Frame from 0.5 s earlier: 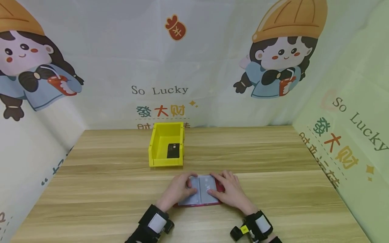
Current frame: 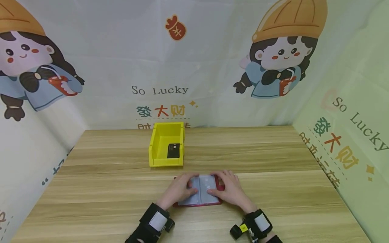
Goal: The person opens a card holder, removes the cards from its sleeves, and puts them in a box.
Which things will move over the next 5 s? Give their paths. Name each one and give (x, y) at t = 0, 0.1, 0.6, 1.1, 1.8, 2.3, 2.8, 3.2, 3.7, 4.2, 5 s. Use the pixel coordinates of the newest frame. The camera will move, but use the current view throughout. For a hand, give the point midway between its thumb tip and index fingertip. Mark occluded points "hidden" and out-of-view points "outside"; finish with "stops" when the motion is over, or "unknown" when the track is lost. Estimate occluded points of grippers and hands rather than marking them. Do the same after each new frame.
left hand: (194, 179) (194, 179) (189, 179) (185, 175) (182, 175) (190, 181) (196, 182) (195, 183) (196, 182) (193, 180) (186, 178)
right hand: (204, 178) (205, 178) (204, 181) (195, 186) (193, 187) (205, 179) stops

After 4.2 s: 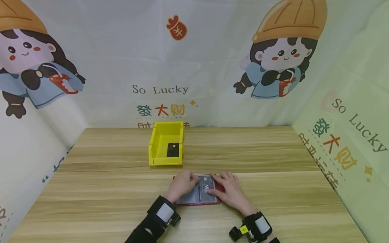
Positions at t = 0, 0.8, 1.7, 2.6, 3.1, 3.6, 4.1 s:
dark gray VIP card: (207, 189) (199, 188) (194, 189) (191, 191) (181, 179) (166, 164) (169, 146)
left hand: (192, 179) (185, 177) (188, 179) (180, 175) (169, 166) (161, 156) (162, 142)

